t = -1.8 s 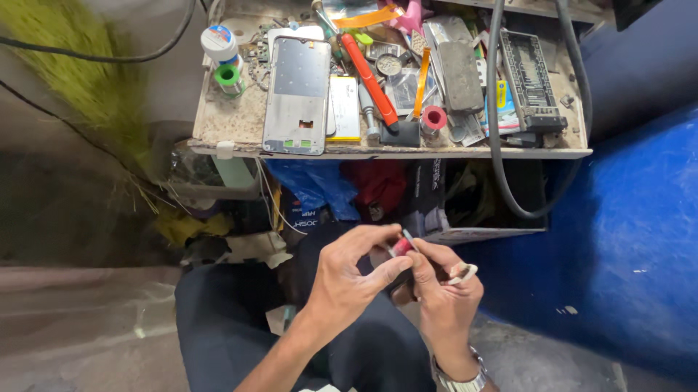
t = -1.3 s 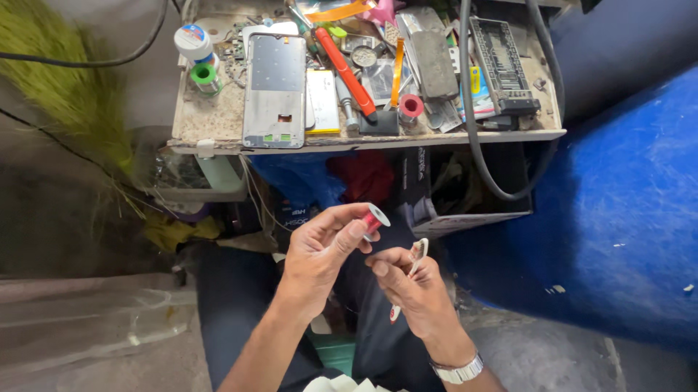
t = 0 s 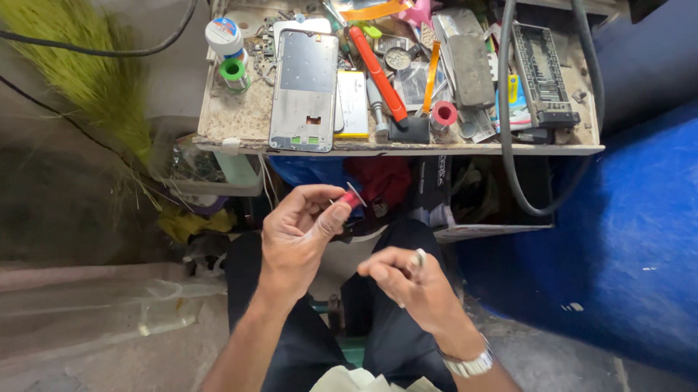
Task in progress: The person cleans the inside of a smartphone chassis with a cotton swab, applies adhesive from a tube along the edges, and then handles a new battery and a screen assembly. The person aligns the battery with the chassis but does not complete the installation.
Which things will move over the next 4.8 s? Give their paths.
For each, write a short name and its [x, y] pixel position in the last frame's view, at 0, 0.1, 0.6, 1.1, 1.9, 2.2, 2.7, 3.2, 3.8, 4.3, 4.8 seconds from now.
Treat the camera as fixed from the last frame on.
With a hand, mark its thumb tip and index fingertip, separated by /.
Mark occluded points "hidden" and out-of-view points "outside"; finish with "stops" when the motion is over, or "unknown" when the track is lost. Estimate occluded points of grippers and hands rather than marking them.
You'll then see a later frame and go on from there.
small red wire spool with grey flanges: [349, 200] [339, 196] [353, 215] [318, 209] [352, 240] [353, 257] [356, 248] [357, 224] [384, 181] [385, 178] [350, 183]
white and red toothbrush: [416, 270] [432, 285] [382, 253] [413, 255] [429, 242] [394, 255] [389, 269] [409, 239] [419, 242] [433, 232] [413, 220]
left hand: [342, 210]/[340, 195] [334, 204]/[333, 189] [331, 210]/[350, 204] [286, 203]/[314, 201] [350, 241]/[341, 238] [339, 242]/[353, 240] [342, 239]/[349, 228] [350, 226]/[344, 206] [375, 185]/[375, 164] [377, 182]/[373, 160] [341, 188]/[337, 165]
right hand: [377, 270]/[365, 274] [388, 287]/[378, 294] [349, 250]/[337, 244] [391, 231]/[377, 240] [386, 247]/[383, 260] [358, 247]/[355, 262] [350, 263]/[352, 279] [366, 245]/[365, 257] [382, 239]/[383, 245] [394, 219]/[397, 226] [369, 221]/[370, 230]

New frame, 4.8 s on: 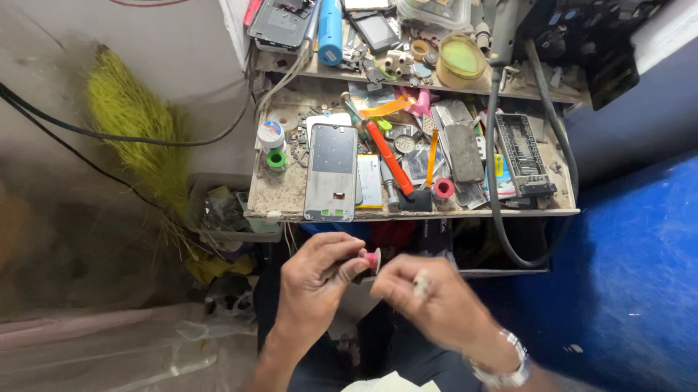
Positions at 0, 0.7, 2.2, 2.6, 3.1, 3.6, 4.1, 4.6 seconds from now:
small red wire spool with grey flanges: [371, 260] [375, 271] [368, 267] [345, 238] [341, 248] [363, 267] [365, 284] [373, 286]
white and red toothbrush: [421, 289] [402, 297] [389, 317] [398, 317] [393, 315] [440, 284] [435, 247] [422, 278]
left hand: [364, 264]/[360, 245] [361, 273]/[364, 252] [353, 270]/[354, 252] [346, 251]/[338, 234] [320, 252]/[324, 230] [361, 270]/[356, 253] [356, 286]/[356, 269] [358, 286]/[362, 268]
right hand: [385, 290]/[386, 295] [366, 291]/[365, 302] [351, 327]/[349, 336] [370, 330]/[350, 336] [363, 324]/[366, 341] [394, 305]/[398, 319] [411, 225]/[411, 241] [385, 267]/[389, 281]

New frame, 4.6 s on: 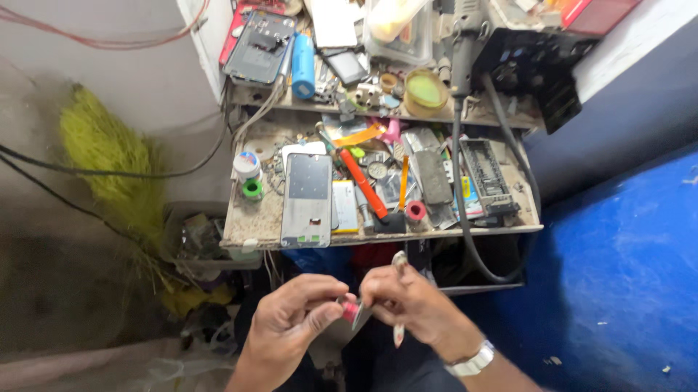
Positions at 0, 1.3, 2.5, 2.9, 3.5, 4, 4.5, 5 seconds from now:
small red wire spool with grey flanges: [351, 310] [387, 294] hidden hidden hidden hidden hidden hidden
white and red toothbrush: [399, 298] [440, 285] outside [507, 95] [365, 240] [381, 266] [419, 310] [435, 285]
black and silver smartphone chassis: [308, 200] [308, 200] [308, 200] [308, 200] [306, 198] [315, 233] [322, 319] [340, 358]
left hand: [337, 311]/[341, 292] [374, 301]/[378, 256] [295, 260]/[289, 242] [268, 241]/[258, 226] [278, 200]/[264, 187] [292, 214]/[274, 188] [310, 273]/[312, 263] [327, 309]/[331, 300]
right hand: [363, 290]/[368, 303] [405, 271]/[397, 284] outside outside [336, 242]/[336, 252] [342, 271]/[337, 278] [404, 305]/[403, 266] [421, 294]/[405, 268]

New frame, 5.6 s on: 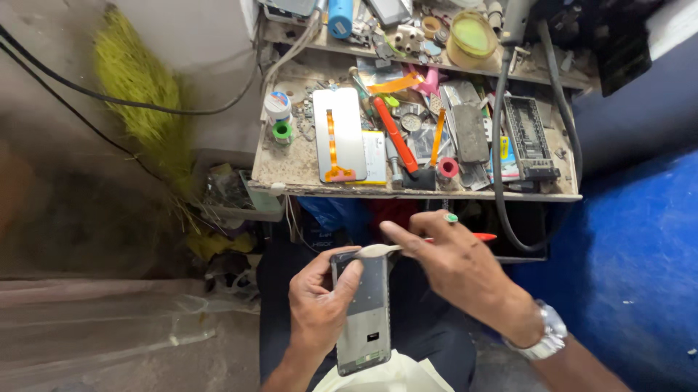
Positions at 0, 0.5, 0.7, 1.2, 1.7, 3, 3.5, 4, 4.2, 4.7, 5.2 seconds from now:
white and red toothbrush: [428, 243] [428, 248] [450, 233] [387, 236] [385, 256] [376, 246] [347, 235] [340, 278] [346, 276] [385, 261] [402, 242]
black and silver smartphone chassis: [362, 311] [361, 308] [354, 306] [340, 278] [342, 244] [315, 230] [323, 226] [316, 219] [321, 221] [297, 214] [278, 215]
left hand: [362, 268]/[363, 255] [356, 263]/[358, 251] [346, 261]/[348, 248] [323, 240]/[322, 226] [320, 208]/[317, 193] [262, 220]/[292, 176] [273, 223]/[303, 177] [263, 229]/[295, 174] [269, 228]/[295, 176] [224, 209]/[267, 146] [186, 209]/[238, 137]
right hand: [406, 259]/[378, 229] [416, 255]/[400, 222] [419, 243]/[403, 212] [389, 259]/[375, 226] [377, 261]/[371, 249] [376, 270]/[356, 230] [342, 248]/[328, 208] [352, 270]/[336, 235] [362, 274]/[344, 236] [374, 287]/[358, 268] [392, 255]/[388, 224]

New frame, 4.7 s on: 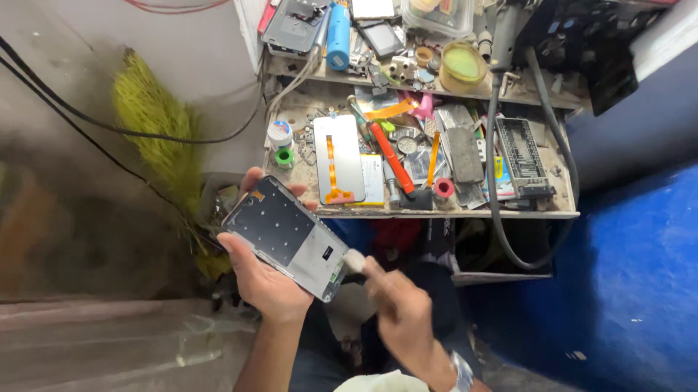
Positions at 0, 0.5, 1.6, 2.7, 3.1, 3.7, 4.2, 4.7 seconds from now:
white and red toothbrush: [380, 281] [396, 261] [331, 300] [332, 247] [338, 227] [314, 261] [305, 274] [380, 303]
black and silver smartphone chassis: [288, 238] [269, 241] [286, 243] [304, 257] [306, 262] [302, 256] [299, 254] [268, 242]
left hand: [217, 236]/[260, 174] [180, 238]/[231, 167] [214, 254]/[253, 187] [240, 259]/[279, 196] [244, 262]/[280, 195] [249, 260]/[285, 219] [239, 257]/[279, 214] [188, 240]/[239, 174]
right hand: [370, 307]/[353, 289] [387, 275]/[382, 244] [348, 278]/[326, 250] [336, 263]/[314, 232] [345, 249]/[325, 218] [319, 279]/[303, 250] [326, 289]/[300, 260] [378, 314]/[358, 289]

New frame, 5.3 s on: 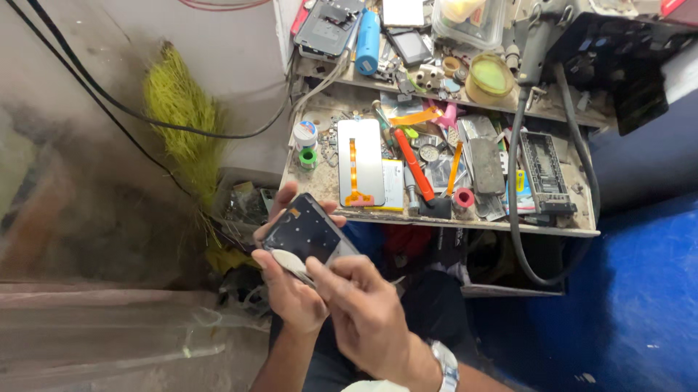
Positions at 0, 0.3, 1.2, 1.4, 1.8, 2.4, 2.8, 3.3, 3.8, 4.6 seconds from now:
white and red toothbrush: [321, 283] [344, 285] [393, 291] [376, 283] [355, 242] [306, 273] [348, 275] [335, 320] [342, 316] [390, 293]
black and silver smartphone chassis: [311, 246] [306, 254] [282, 240] [290, 236] [304, 243] [296, 244] [284, 252] [269, 241] [264, 247] [207, 256]
left hand: [253, 254]/[298, 204] [244, 254]/[289, 200] [206, 240]/[246, 172] [210, 236]/[251, 170] [234, 239]/[280, 180] [235, 250]/[280, 191] [211, 248]/[259, 187] [180, 249]/[225, 179] [170, 249]/[222, 181] [116, 276]/[167, 200]
right hand: [336, 275]/[315, 245] [351, 283]/[329, 252] [392, 295]/[378, 268] [373, 299]/[361, 274] [354, 276]/[332, 245] [321, 276]/[297, 244] [351, 281]/[329, 251] [353, 315]/[336, 290] [361, 296]/[344, 276] [396, 296]/[380, 266]

